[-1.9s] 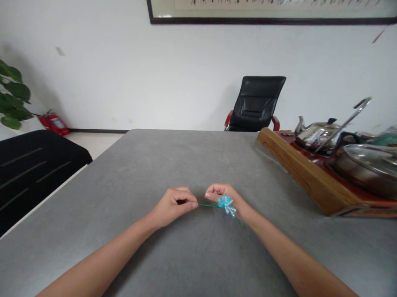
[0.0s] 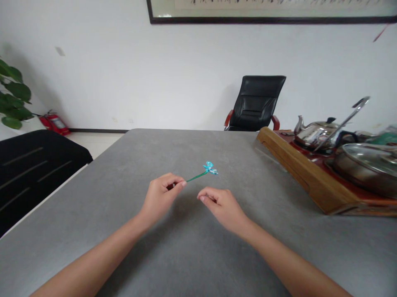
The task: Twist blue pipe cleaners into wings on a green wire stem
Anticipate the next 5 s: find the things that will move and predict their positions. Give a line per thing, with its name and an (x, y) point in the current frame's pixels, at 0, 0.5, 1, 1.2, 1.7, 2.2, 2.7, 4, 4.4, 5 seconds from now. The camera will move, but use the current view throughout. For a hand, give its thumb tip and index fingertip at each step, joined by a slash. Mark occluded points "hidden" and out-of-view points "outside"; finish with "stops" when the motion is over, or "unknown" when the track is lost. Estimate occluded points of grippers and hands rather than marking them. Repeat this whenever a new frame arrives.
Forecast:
blue beaded flower on green wire stem: (205, 172) (217, 193) (222, 217) (220, 217) (198, 192) (207, 180) (212, 185) (217, 216) (203, 200) (205, 182)
left hand: (185, 182)/(186, 187) (193, 194)/(192, 201) (195, 206)/(195, 214) (194, 206)/(195, 214) (187, 193)/(189, 198) (186, 185)/(186, 190) (189, 188)/(188, 194) (193, 207)/(191, 215) (188, 197)/(188, 205) (183, 186)/(191, 185)
right hand: (203, 197)/(198, 202) (203, 195)/(201, 199) (208, 187)/(205, 190) (210, 186)/(207, 190) (208, 198)/(204, 203) (204, 206)/(201, 210) (202, 200)/(201, 206) (208, 189)/(207, 193) (209, 195)/(206, 199) (204, 201)/(200, 206)

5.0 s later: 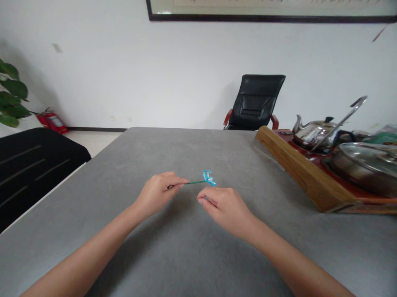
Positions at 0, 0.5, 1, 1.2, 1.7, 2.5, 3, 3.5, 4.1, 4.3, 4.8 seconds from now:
blue beaded flower on green wire stem: (203, 181) (186, 163) (173, 149) (182, 151) (201, 169) (208, 183) (208, 185) stops
thin green thread: hidden (242, 213) (282, 230) (305, 238) (305, 238) (296, 235) (292, 229) stops
left hand: (181, 184)/(190, 183) (166, 171)/(173, 168) (155, 160)/(161, 156) (161, 163)/(167, 159) (175, 179)/(185, 175) (187, 190)/(189, 193) (186, 191)/(189, 194) stops
right hand: (202, 199)/(198, 204) (243, 194)/(243, 203) (307, 222)/(302, 208) (293, 199)/(288, 190) (184, 178)/(183, 171) (193, 187)/(193, 188) (194, 190)/(193, 189) stops

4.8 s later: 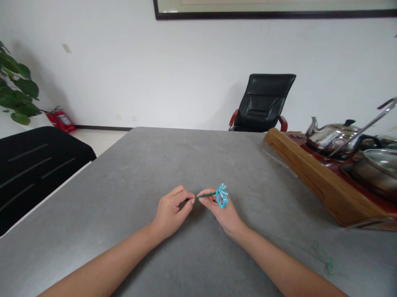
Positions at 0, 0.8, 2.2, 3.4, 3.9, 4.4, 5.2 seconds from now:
blue beaded flower on green wire stem: (215, 194) (219, 203) (210, 187) (216, 197) (224, 214) (227, 219) (210, 186)
thin green thread: (320, 254) (319, 254) (298, 257) hidden hidden hidden (295, 255)
left hand: (193, 200)/(197, 202) (195, 204)/(199, 208) (189, 195)/(192, 197) (194, 201)/(199, 203) (198, 211)/(202, 215) (198, 214)/(203, 215) (188, 195)/(192, 194)
right hand: (199, 198)/(199, 198) (199, 203)/(200, 203) (205, 207)/(204, 212) (203, 198)/(203, 202) (202, 198)/(203, 201) (208, 196)/(210, 200) (205, 206)/(204, 209)

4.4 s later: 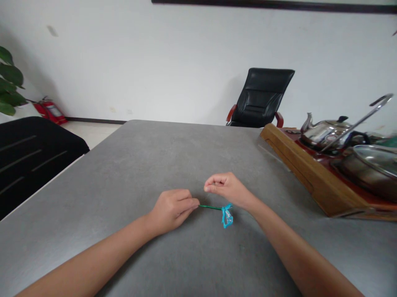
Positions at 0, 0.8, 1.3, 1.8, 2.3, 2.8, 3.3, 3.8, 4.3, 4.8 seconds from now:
blue beaded flower on green wire stem: (221, 210) (206, 179) (204, 177) (213, 190) (213, 192) (214, 192) (214, 193) (214, 193) (215, 194) (220, 208)
left hand: (194, 206)/(199, 206) (184, 188)/(188, 187) (184, 185)/(188, 187) (189, 193)/(194, 194) (190, 196)/(194, 197) (190, 196)/(193, 199) unknown
right hand: (204, 188)/(206, 192) (200, 198)/(200, 201) (201, 195)/(198, 199) (199, 192)/(199, 196) (198, 190)/(200, 195) (197, 191)/(199, 195) (198, 191)/(199, 195) (197, 191)/(199, 196) (197, 191)/(199, 196) (202, 190)/(205, 192)

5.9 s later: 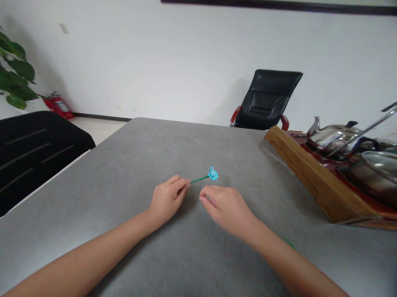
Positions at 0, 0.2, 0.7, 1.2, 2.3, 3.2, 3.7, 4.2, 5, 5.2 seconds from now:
blue beaded flower on green wire stem: (208, 176) (206, 174) (208, 177) (218, 194) (224, 212) (210, 180) (208, 177) (208, 176) (224, 215) (225, 217)
thin green thread: (292, 245) (289, 244) (290, 243) hidden hidden hidden (282, 237) (281, 237) hidden hidden
left hand: (187, 186)/(190, 186) (187, 184)/(190, 186) (189, 185)/(191, 189) (193, 196)/(197, 197) (197, 206)/(200, 206) (189, 187)/(191, 189) (188, 185)/(191, 188) (189, 186)/(191, 188) (197, 207)/(202, 209) (198, 210)/(201, 211)
right hand: (204, 197)/(203, 202) (203, 197)/(203, 202) (203, 194)/(204, 200) (202, 194)/(204, 197) (209, 186)/(211, 190) (205, 199)/(205, 203) (204, 200)/(202, 205) (203, 199)/(202, 205) (204, 192)/(205, 195) (205, 191)/(207, 196)

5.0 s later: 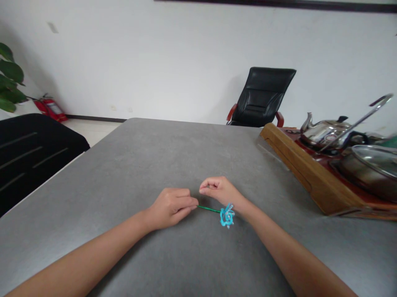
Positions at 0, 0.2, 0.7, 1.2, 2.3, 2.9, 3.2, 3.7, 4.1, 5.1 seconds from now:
blue beaded flower on green wire stem: (220, 213) (221, 215) (203, 201) (205, 175) (218, 206) (219, 211) (196, 193) (206, 175) (206, 174) (217, 197)
left hand: (193, 206)/(198, 208) (194, 209)/(197, 210) (192, 202)/(194, 202) (184, 185)/(187, 187) (192, 203)/(196, 204) (194, 206)/(196, 207) (188, 196)/(192, 195) (184, 186)/(187, 186) (185, 184)/(188, 186) (194, 198)/(195, 205)
right hand: (200, 191)/(201, 194) (201, 190)/(203, 194) (201, 190)/(200, 195) (199, 198)/(199, 203) (198, 192)/(200, 195) (201, 191)/(200, 195) (201, 191)/(200, 196) (199, 197)/(199, 201) (200, 194)/(198, 198) (199, 190)/(201, 194)

